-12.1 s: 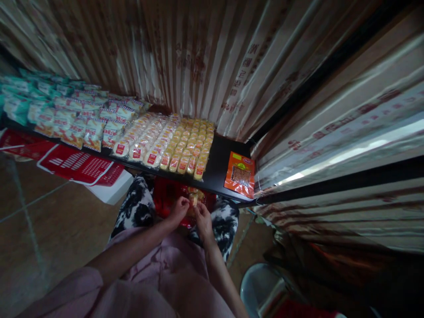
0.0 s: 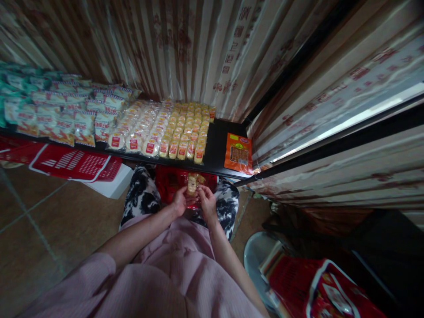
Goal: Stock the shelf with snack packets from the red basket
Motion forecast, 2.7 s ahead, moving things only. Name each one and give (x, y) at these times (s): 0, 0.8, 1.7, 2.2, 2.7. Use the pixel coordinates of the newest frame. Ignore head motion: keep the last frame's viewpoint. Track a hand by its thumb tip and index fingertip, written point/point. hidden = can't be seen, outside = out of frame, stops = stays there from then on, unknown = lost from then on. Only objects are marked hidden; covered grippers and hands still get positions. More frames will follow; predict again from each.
small yellow snack packet with red label: (191, 185) (196, 184) (208, 183) (216, 166) (219, 158)
left hand: (187, 188)/(196, 189) (196, 193)/(192, 191) (203, 192)/(202, 188) (209, 177)/(212, 172) (220, 169)/(220, 161)

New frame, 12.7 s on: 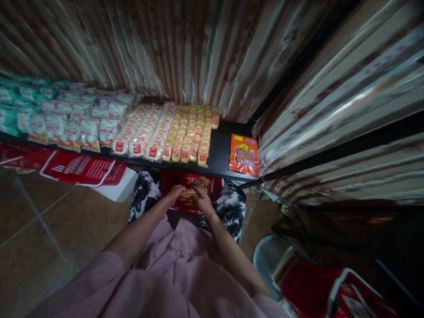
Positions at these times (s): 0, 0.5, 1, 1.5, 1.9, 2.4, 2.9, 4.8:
small yellow snack packet with red label: (189, 192) (190, 191) (193, 192) (196, 193) (193, 192) (195, 192) (197, 192) (209, 181)
left hand: (185, 191)/(187, 191) (186, 182)/(188, 188) (189, 181)/(191, 186) (196, 187)/(194, 188) (194, 184)/(192, 187) (195, 182)/(193, 187) (196, 181)/(195, 185) (208, 179)/(207, 182)
right hand: (193, 195)/(191, 187) (194, 193)/(192, 191) (199, 191)/(195, 198) unknown

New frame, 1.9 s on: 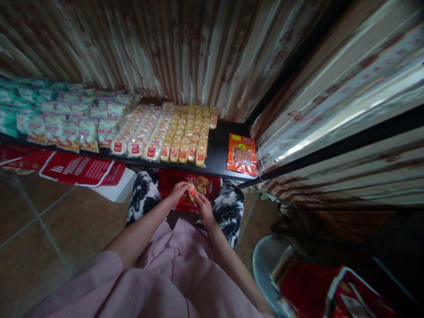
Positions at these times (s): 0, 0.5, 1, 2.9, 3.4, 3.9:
small yellow snack packet with red label: (192, 192) (194, 192) (195, 191) (207, 181) (215, 174) (217, 163)
left hand: (192, 184)/(191, 187) (193, 182)/(192, 187) (195, 181)/(194, 185) (206, 179)/(206, 182) (214, 174)/(214, 179) unknown
right hand: (195, 196)/(193, 193) (198, 194)/(196, 197) (200, 194)/(200, 196) (207, 189)/(209, 185) (215, 180)/(217, 181) (218, 170)/(220, 170)

